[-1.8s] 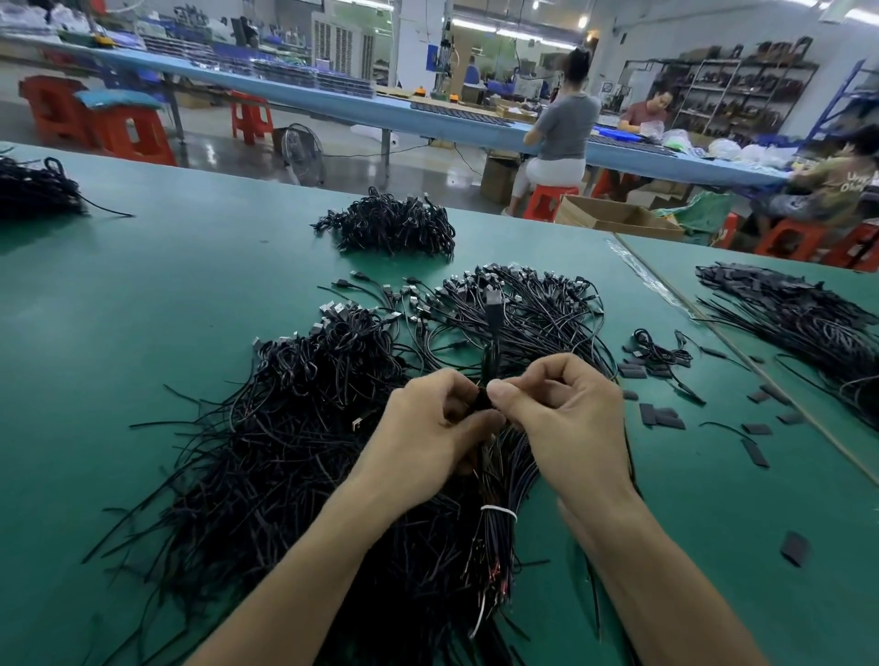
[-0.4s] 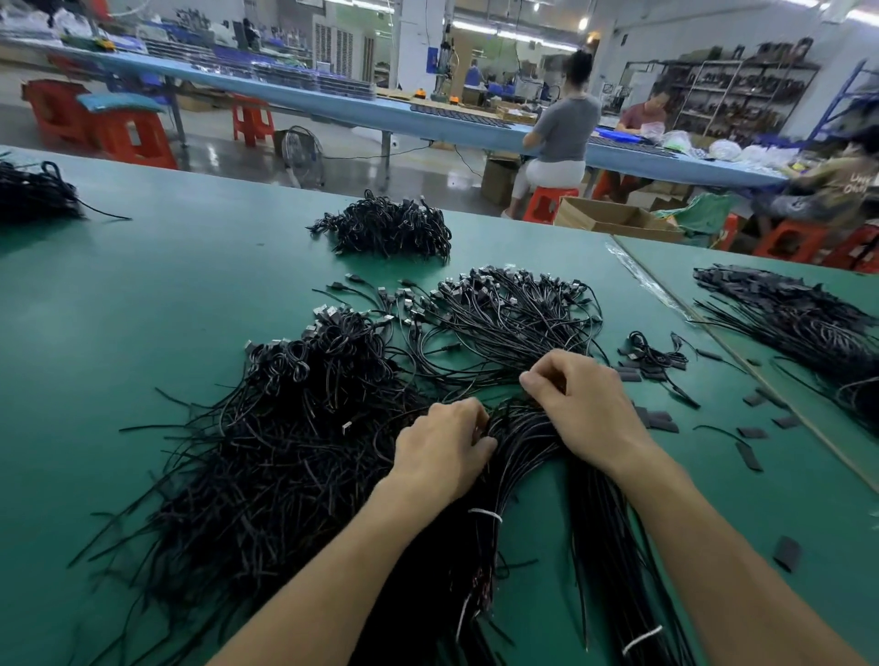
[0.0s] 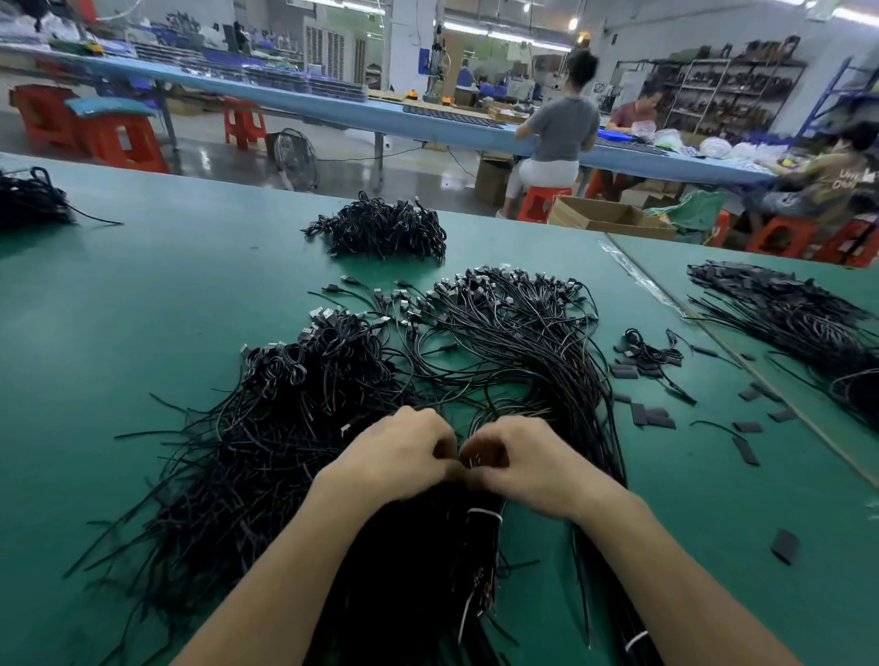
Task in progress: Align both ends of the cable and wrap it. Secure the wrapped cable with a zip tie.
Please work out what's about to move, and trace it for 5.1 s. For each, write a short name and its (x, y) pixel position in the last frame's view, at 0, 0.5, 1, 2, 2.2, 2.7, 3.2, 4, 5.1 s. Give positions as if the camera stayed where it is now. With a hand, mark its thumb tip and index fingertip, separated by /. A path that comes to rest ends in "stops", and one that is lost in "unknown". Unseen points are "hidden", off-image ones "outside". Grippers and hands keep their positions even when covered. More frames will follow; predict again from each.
black USB cable: (460, 457) (467, 393) (441, 354) (450, 383) (451, 384) (468, 388) (487, 386) (449, 400) (402, 425)
left hand: (470, 470)/(451, 465) (455, 398)/(446, 392) (451, 375)/(443, 330) (445, 377)/(424, 391) (473, 391)/(409, 402) (450, 371)/(407, 409) (508, 404)/(460, 479) (453, 342)/(454, 438) (450, 346)/(412, 420)
right hand: (461, 471)/(459, 461) (497, 380)/(485, 389) (447, 364)/(423, 362) (448, 396)/(437, 359) (472, 378)/(469, 399) (486, 386)/(478, 408) (509, 345)/(493, 363) (447, 381)/(458, 390) (453, 376)/(456, 405)

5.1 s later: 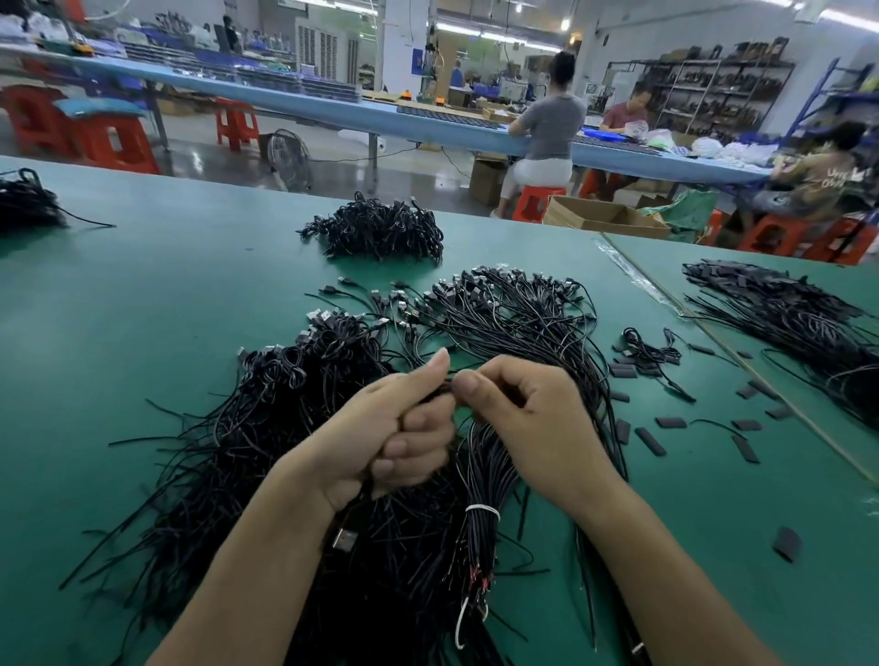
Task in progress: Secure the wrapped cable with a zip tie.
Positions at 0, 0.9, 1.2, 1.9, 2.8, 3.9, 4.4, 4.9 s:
black USB cable: (405, 428) (440, 442) (428, 469) (415, 381) (443, 406) (431, 381) (428, 451) (405, 488)
left hand: (453, 348)/(416, 424) (485, 378)/(464, 464) (484, 382)/(434, 453) (416, 329)/(427, 402) (454, 360)/(466, 432) (411, 327)/(444, 406) (448, 402)/(442, 449) (479, 470)/(470, 464)
right hand: (457, 378)/(459, 407) (466, 412)/(485, 411) (464, 421)/(474, 422) (453, 389)/(468, 398) (532, 324)/(533, 338) (444, 408)/(433, 403) (433, 431)/(435, 436) (439, 426)/(436, 436)

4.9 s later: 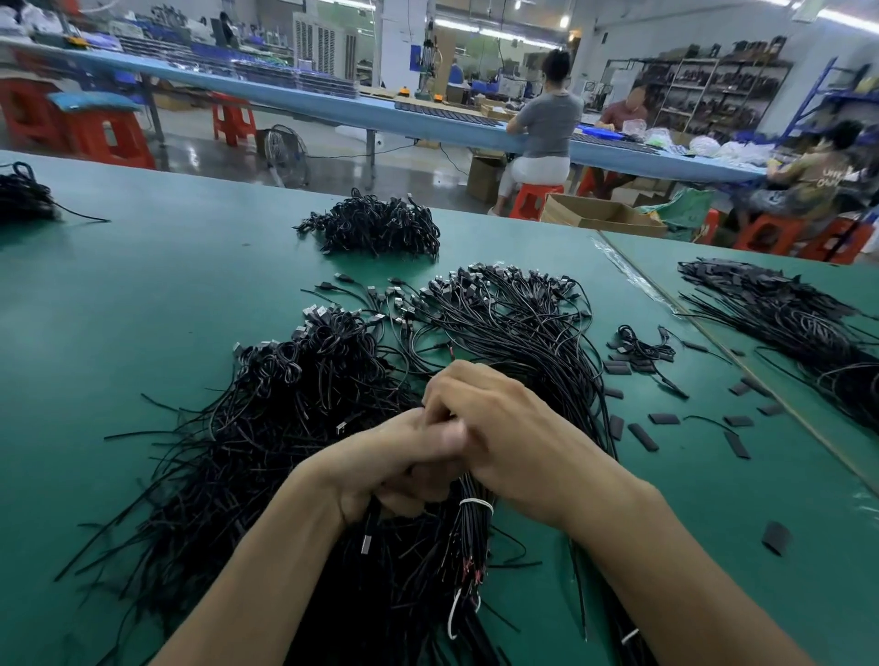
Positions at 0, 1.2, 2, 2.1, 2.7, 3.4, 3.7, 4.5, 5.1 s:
black USB cable: (398, 481) (444, 430) (474, 377) (473, 374) (478, 377) (487, 392) (473, 384) (306, 333) hidden
thin black twist tie: hidden (462, 408) (481, 393) (470, 392) (483, 389) (492, 397) (477, 390) hidden hidden
left hand: (471, 462)/(463, 457) (469, 423)/(486, 416) (451, 363)/(480, 319) (446, 350)/(488, 327) (492, 392)/(462, 372) (507, 426)/(471, 381) (487, 404)/(470, 387) (310, 334)/(301, 307) (485, 408)/(479, 435)
right hand: (432, 419)/(429, 429) (470, 401)/(465, 400) (469, 397)/(494, 384) (464, 399)/(489, 388) (481, 385)/(518, 379) (492, 391)/(541, 381) (477, 397)/(521, 390) (502, 388)/(510, 350) (477, 396)/(447, 373)

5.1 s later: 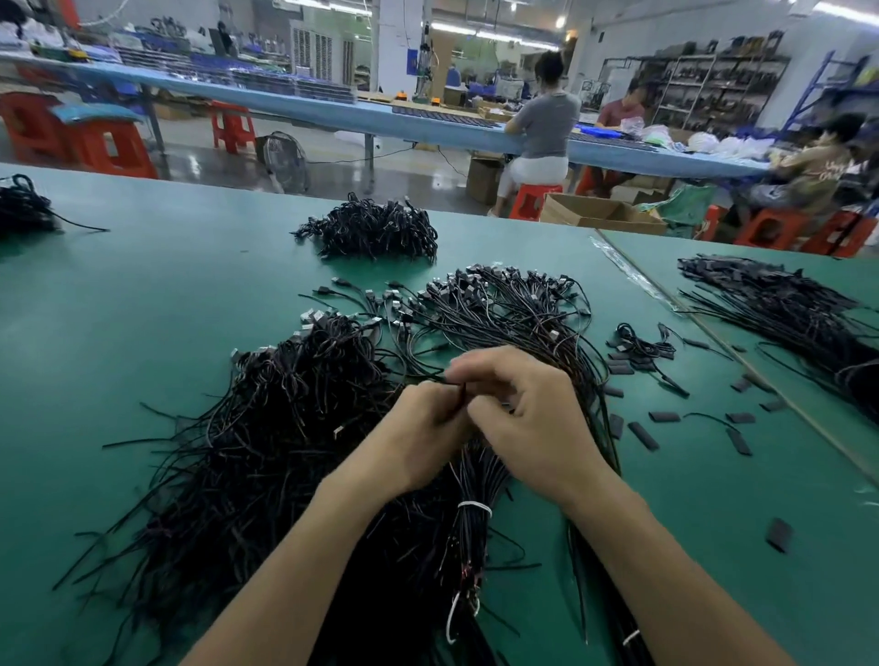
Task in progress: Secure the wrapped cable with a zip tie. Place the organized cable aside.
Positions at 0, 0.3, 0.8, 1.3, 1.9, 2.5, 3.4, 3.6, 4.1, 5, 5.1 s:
black USB cable: (456, 386) (492, 439) (404, 398) (435, 360) (427, 337) (471, 299) (419, 326) (413, 282) (455, 239) (450, 357) (449, 376)
left hand: (481, 409)/(476, 437) (498, 479)/(496, 476) (399, 343)/(414, 381) (367, 301)/(352, 361) (350, 301)/(338, 359) (385, 330)/(364, 378) (392, 339)/(364, 371) (357, 309)/(343, 348) (347, 301)/(365, 346) (423, 362)/(381, 417) (438, 388)/(389, 439)
right hand: (471, 398)/(440, 376) (512, 399)/(519, 379) (420, 426)/(402, 392) (461, 437)/(482, 419) (487, 406)/(481, 403) (571, 350)/(561, 359) (473, 419)/(484, 415) (475, 419)/(478, 422) (544, 360)/(569, 327) (488, 373)/(488, 410) (500, 348)/(489, 380)

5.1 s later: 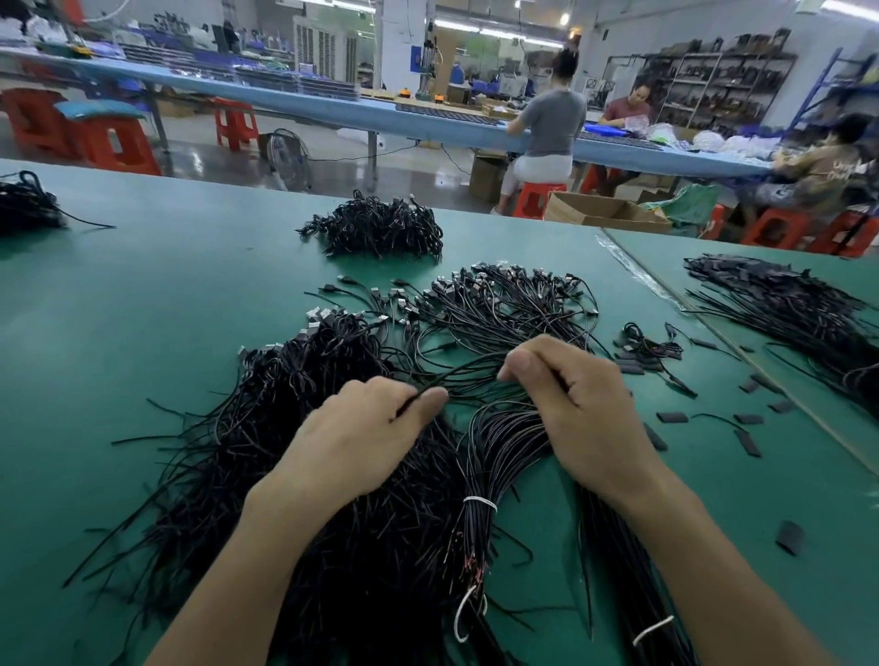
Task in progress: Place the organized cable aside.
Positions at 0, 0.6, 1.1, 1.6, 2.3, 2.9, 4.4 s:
black USB cable: (460, 375) (402, 408) (454, 415) (428, 381) (404, 399) (448, 443) (376, 352)
left hand: (449, 386)/(399, 437) (401, 315)/(432, 350) (467, 354)/(458, 467) (443, 342)/(479, 382) (401, 316)/(457, 338) (479, 370)/(460, 482) (361, 313)/(393, 382)
right hand: (513, 347)/(500, 379) (430, 449)/(439, 481) (474, 358)/(477, 368) (444, 414)/(444, 440) (428, 424)/(431, 457) (458, 422)/(477, 418) (430, 497)/(443, 507)

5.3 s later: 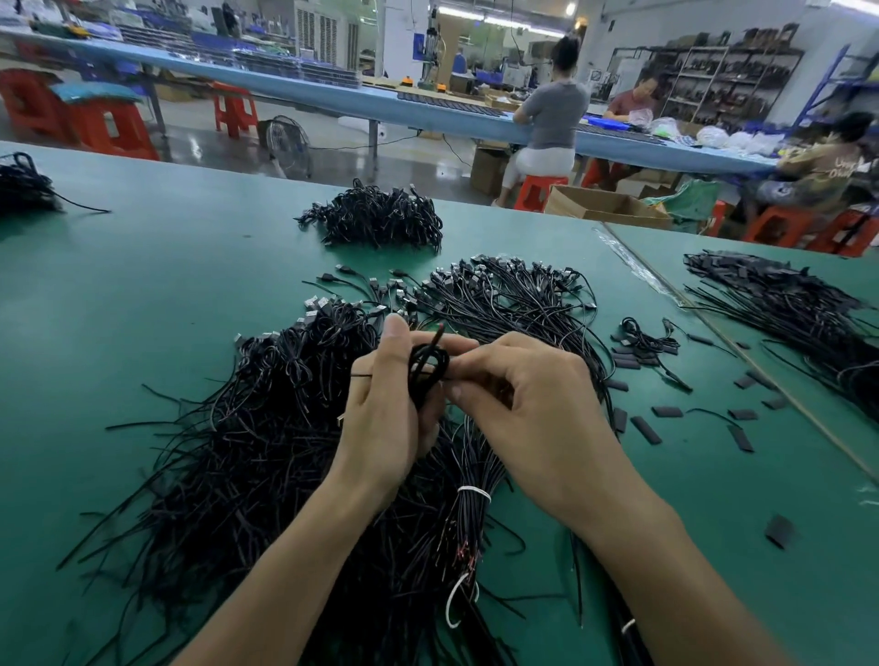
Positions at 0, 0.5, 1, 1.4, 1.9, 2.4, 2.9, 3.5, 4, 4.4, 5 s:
black USB cable: (426, 373) (427, 374) (424, 435) (452, 461) (457, 452) (490, 351) (475, 362) (487, 373) (464, 360) (461, 408) (463, 360)
thin black twist tie: (405, 378) (409, 387) hidden hidden hidden (487, 358) (482, 379) (491, 377) (460, 383) (489, 371) (463, 384)
left hand: (393, 312)/(476, 345) (402, 317)/(428, 407) (465, 342)/(437, 434) (506, 531)/(496, 489) (508, 510)/(497, 486) (490, 368)/(491, 341) (448, 350)/(478, 312) (506, 395)/(470, 350) (427, 329)/(446, 342) (496, 391)/(463, 363) (434, 342)/(443, 340)
right hand: (451, 389)/(431, 367) (441, 419)/(434, 413) (449, 410)/(442, 415) (445, 440)/(444, 442) (453, 433)/(447, 424) (485, 351)/(502, 343) (472, 377)/(485, 365) (487, 366)/(515, 363) (456, 394)/(483, 385) (473, 385)/(493, 374) (459, 392)/(487, 384)

